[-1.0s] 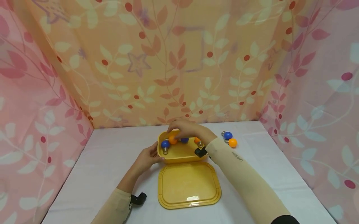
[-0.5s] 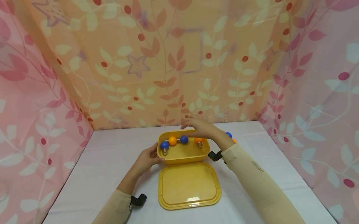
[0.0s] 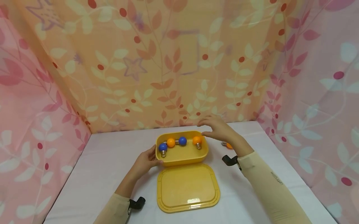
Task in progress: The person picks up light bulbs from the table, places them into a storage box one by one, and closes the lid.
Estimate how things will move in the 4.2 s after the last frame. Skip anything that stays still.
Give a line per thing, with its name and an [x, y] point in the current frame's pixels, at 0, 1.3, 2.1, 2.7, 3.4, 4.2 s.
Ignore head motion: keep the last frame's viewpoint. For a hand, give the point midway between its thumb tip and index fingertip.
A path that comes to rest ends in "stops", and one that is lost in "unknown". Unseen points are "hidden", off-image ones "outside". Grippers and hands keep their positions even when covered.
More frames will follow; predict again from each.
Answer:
orange light bulb: [228, 146] [228, 146] [230, 144] [230, 143] [230, 141] [224, 128]
right hand: [199, 131] [232, 138] [233, 143] [232, 144] [231, 141] [226, 128]

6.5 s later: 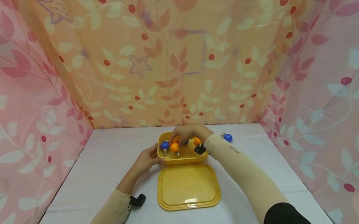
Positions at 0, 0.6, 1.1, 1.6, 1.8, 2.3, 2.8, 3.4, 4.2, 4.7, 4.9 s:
orange light bulb: [175, 148] [169, 155] stops
blue light bulb: [228, 138] [228, 138] [228, 138] [228, 138] [228, 138] [228, 138] [228, 138] [228, 138] [228, 138] [227, 130] [227, 126]
right hand: [173, 147] [168, 153] [174, 139] [188, 128] [196, 124] [216, 123] [227, 130] [230, 137] [230, 138] [229, 130] [229, 126]

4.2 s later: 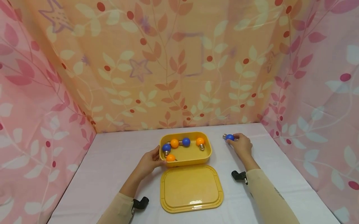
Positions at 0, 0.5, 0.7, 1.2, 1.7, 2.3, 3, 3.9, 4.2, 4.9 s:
blue light bulb: [229, 138] [228, 130] [228, 126] [219, 126] [212, 124] [202, 131] [193, 146] [185, 153] stops
right hand: [231, 138] [230, 130] [229, 126] [220, 126] [213, 124] [202, 131] [193, 144] [185, 153] [184, 151] [193, 146]

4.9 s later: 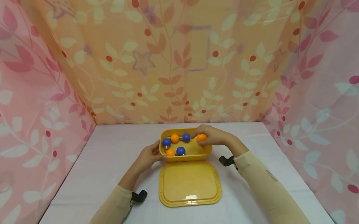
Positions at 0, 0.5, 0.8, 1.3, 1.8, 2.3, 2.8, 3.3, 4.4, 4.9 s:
left hand: [162, 148] [162, 148] [162, 149] [161, 150] [156, 156] [156, 166] [158, 177] [160, 183] stops
right hand: [194, 143] [205, 142] [210, 145] [215, 148] [219, 156] [223, 164] [220, 171] [220, 178] stops

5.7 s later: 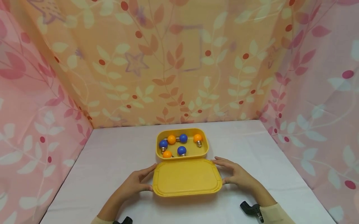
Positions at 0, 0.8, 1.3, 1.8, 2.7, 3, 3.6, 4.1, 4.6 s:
yellow plastic box lid: [187, 177] [187, 171] [187, 163] [185, 151] [182, 140] [181, 139] [182, 142] [184, 143] [184, 145]
left hand: [155, 177] [154, 170] [154, 165] [155, 158] [153, 148] [152, 146] [151, 146] [152, 150] [152, 150]
right hand: [216, 174] [215, 164] [216, 158] [213, 152] [210, 145] [210, 142] [213, 142] [215, 145] [215, 146]

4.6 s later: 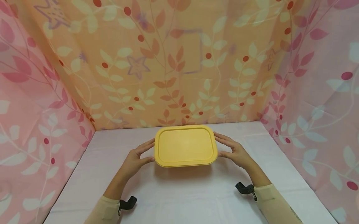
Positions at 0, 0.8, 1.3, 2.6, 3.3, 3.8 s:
right hand: [216, 147] [212, 145] [209, 143] unknown

